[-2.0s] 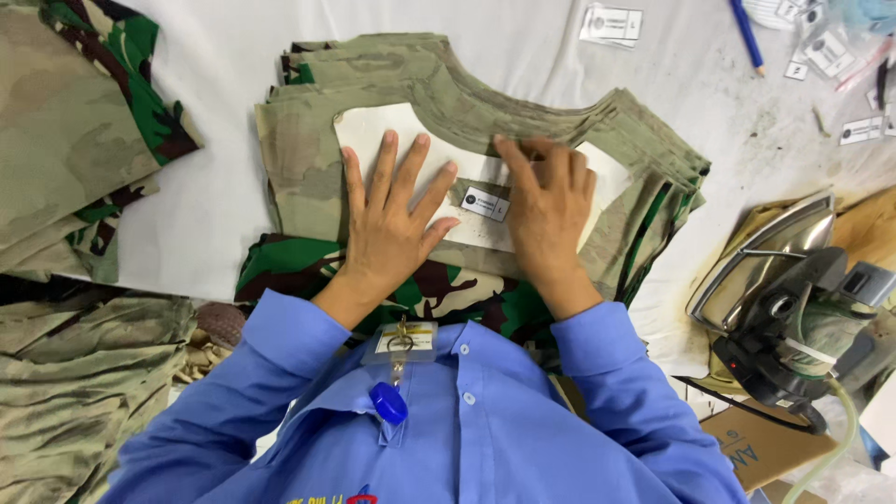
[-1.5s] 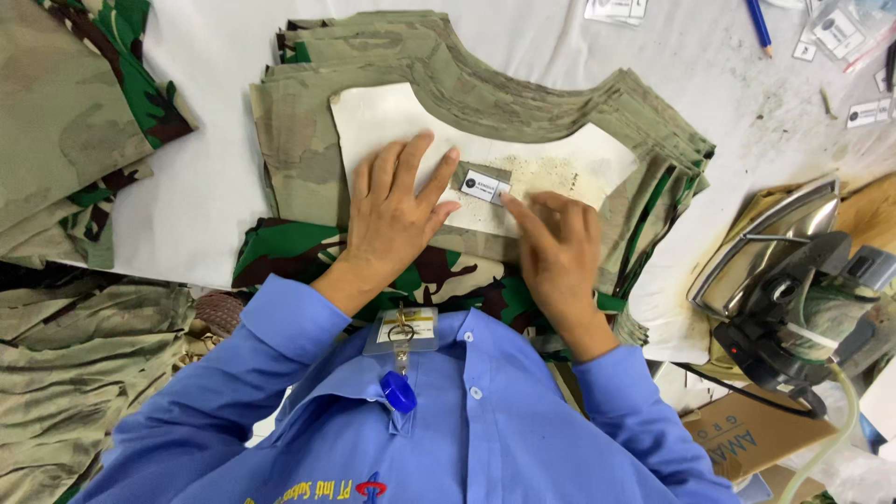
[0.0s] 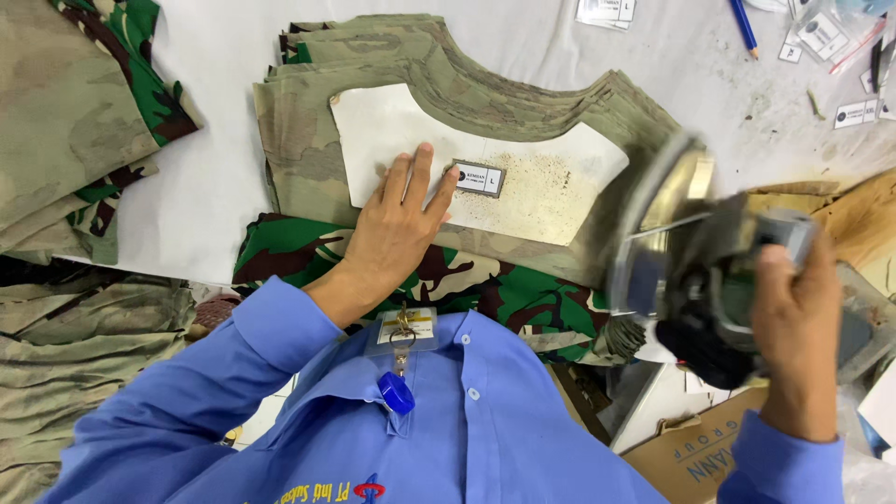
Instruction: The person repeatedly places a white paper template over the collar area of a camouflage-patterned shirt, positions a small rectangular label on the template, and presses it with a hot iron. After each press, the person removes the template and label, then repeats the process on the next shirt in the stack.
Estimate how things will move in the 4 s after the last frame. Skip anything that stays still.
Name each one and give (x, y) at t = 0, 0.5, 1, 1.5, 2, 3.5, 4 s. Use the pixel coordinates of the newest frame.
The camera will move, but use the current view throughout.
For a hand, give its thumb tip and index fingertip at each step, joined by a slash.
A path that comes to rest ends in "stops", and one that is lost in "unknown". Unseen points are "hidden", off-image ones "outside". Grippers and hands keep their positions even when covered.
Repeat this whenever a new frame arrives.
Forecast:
white paper collar template: (477, 165) (477, 165) (477, 165) (479, 170) outside stops
steam iron: (707, 266) (566, 226) (545, 220) (790, 304) (804, 303) stops
camouflage shirt panel: (448, 277) (448, 277) (448, 277) (448, 277) (448, 277) (474, 239) (492, 189)
left hand: (443, 210)/(454, 167) (444, 211)/(456, 168) (407, 162)/(380, 113) (353, 118)/(348, 115) (303, 190)/(293, 173) (354, 195)/(321, 203) (382, 89)/(373, 82)
right hand: (771, 252)/(766, 238) (544, 266)/(568, 215) (523, 259)/(555, 219) (866, 281)/(860, 277) (596, 248)/(610, 230) (640, 216)/(646, 189) (625, 144)/(638, 116)

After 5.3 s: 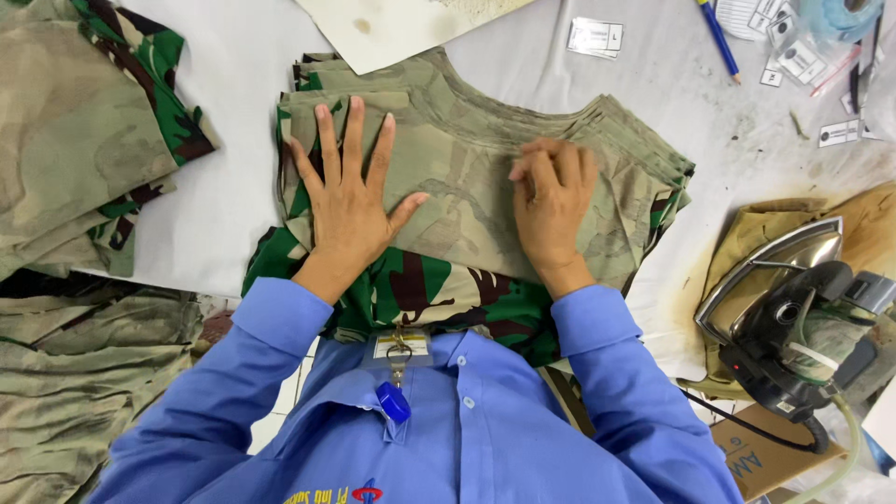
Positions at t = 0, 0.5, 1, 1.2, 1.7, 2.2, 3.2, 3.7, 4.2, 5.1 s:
white paper collar template: (413, 21) (413, 21) outside (458, 45) (480, 180) stops
steam iron: (792, 316) (792, 316) (792, 316) (792, 316) (792, 316) (792, 316) (792, 316) (792, 316) (792, 316) (756, 296)
small white size label: hidden hidden hidden hidden hidden hidden (601, 40) (477, 194) stops
camouflage shirt panel: (469, 203) (485, 199) (475, 246) stops
left hand: (431, 190)/(392, 116) (434, 183)/(406, 104) outside (301, 30)/(280, 20) (382, 132)/(367, 114) (459, 207)/(450, 156) (463, 201)/(453, 151) (460, 204)/(453, 158) (446, 211)/(451, 163) (424, 211)/(459, 184)
right hand: (519, 161)/(519, 174) (607, 149)/(616, 132) (602, 146)/(615, 125) (633, 178)/(647, 147) (585, 194)/(598, 212) (657, 134)/(661, 144) (620, 42)/(619, 25) (486, 200)/(491, 183) (504, 211)/(493, 189) (814, 292)/(816, 292)

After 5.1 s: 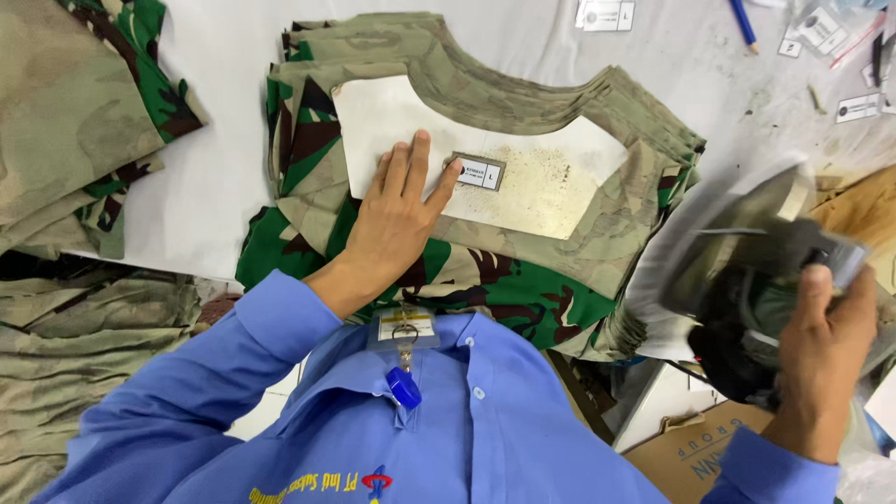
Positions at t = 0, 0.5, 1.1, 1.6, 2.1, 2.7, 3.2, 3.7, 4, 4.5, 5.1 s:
white paper collar template: (479, 157) (479, 157) (479, 157) (473, 164) hidden hidden outside outside outside outside outside
steam iron: (763, 277) (561, 217) (716, 285) (790, 288) stops
camouflage shirt panel: (462, 277) (462, 277) (462, 277) (462, 277) (441, 269) (431, 247) (468, 179) (485, 175) (474, 185) (477, 233) (477, 233)
left hand: (421, 190)/(457, 162) (431, 192)/(453, 159) (359, 114)/(339, 96) (326, 111)/(313, 104) (321, 235)/(350, 207) (312, 186)/(306, 196) (345, 113)/(320, 88) (406, 120)/(415, 107) (469, 201)/(461, 111) (385, 153)/(352, 45) outside
right hand: (824, 272)/(826, 272) (541, 254)/(557, 201) (775, 259)/(768, 240) (508, 335)/(512, 287) (503, 319)/(508, 314) (424, 301)/(468, 271) (613, 195)/(611, 203) (647, 146)/(640, 156) (657, 134)/(641, 123) (644, 163)/(681, 130) (587, 170)/(606, 134)

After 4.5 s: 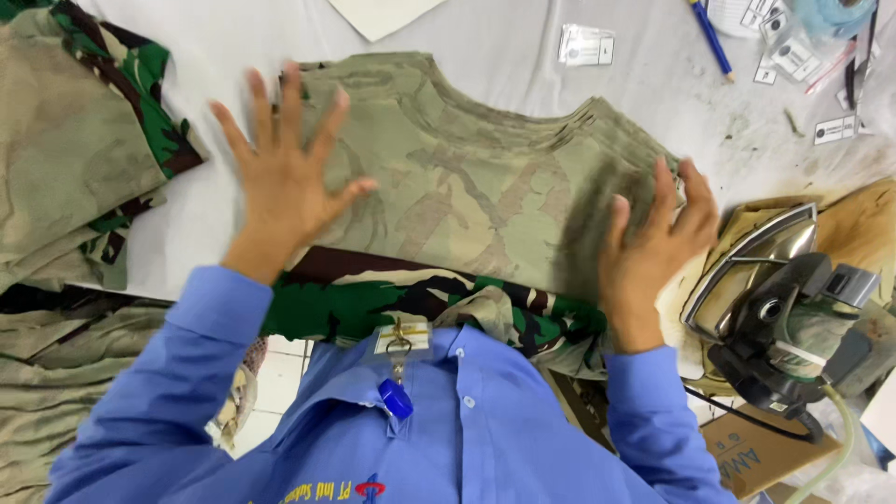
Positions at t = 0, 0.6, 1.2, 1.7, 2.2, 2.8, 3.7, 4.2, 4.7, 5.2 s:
white paper collar template: (385, 14) outside (478, 186) stops
steam iron: (777, 305) (777, 305) (777, 305) (777, 305) (777, 305) (777, 305) (775, 300) (718, 290) (551, 243) (650, 294)
small white size label: hidden (587, 50) (587, 50) (587, 42) (625, 94) (489, 202) (470, 201) stops
left hand: (378, 187)/(345, 88) outside (371, 150)/(344, 114) (452, 214)/(442, 165) (452, 216)/(442, 167) (450, 219)/(441, 175) (442, 232)/(457, 186) (441, 236)/(457, 187) (437, 236)/(447, 186) (370, 154)/(343, 124)
right hand: (625, 193)/(658, 162) (570, 200)/(587, 167) (574, 215)/(583, 233) (599, 45)/(617, 40) (645, 102)/(653, 110) (499, 209)/(514, 198) (833, 284)/(884, 299) (784, 287)/(780, 283) (528, 275)/(550, 231) (665, 284)/(684, 279)

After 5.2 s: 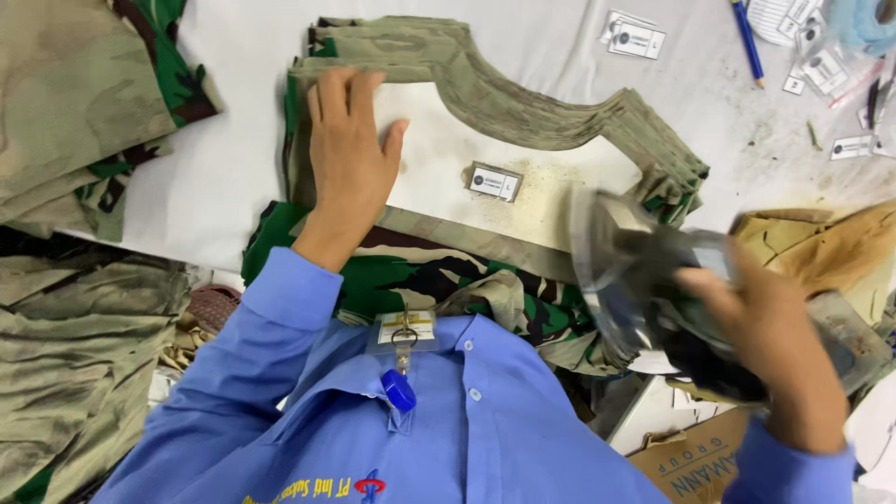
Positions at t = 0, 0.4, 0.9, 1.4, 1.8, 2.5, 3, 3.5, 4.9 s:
white paper collar template: (497, 165) (497, 170) (449, 10) stops
steam iron: (665, 291) (786, 331) (789, 321) stops
camouflage shirt panel: (448, 277) (448, 277) (448, 277) (461, 293) (468, 272) (457, 272) (469, 204) (496, 177) (486, 232)
left hand: (401, 121)/(380, 84) (394, 114)/(385, 93) (347, 223)/(329, 212) (354, 296)/(352, 280) (385, 167)/(365, 166) (304, 263)/(319, 255) (337, 80)/(335, 79) (483, 196)/(486, 189) outside
right hand: (685, 281)/(703, 278) (842, 319)/outside (555, 302)/(562, 291) (616, 299)/(613, 299) (630, 307)/(622, 304) (565, 343)/(572, 327) (663, 230)/(660, 231) (641, 181)/(645, 185) (566, 285)/(567, 282)

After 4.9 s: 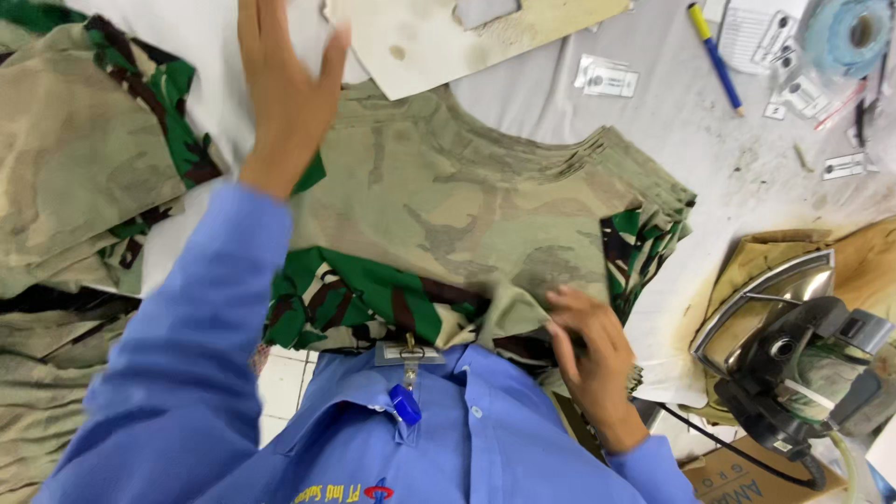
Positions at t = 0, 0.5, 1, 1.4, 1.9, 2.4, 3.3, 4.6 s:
white paper collar template: (469, 28) (413, 34) (487, 213) stops
small white size label: hidden hidden hidden hidden (609, 80) (665, 100) (478, 223) (480, 227)
left hand: (347, 34)/outside outside/(283, 8) (400, 163)/(387, 152) (464, 250)/(455, 197) (465, 247)/(453, 190) (470, 248)/(461, 191) (464, 248)/(453, 195) (454, 256)/(464, 218)
right hand: (549, 328)/(550, 324) (586, 306)/(569, 304) (590, 240)/(600, 260) (598, 232)/(628, 232) (616, 84)/(652, 65) (687, 120)/(678, 120) (496, 234)/(507, 213) (504, 254)/(497, 228)

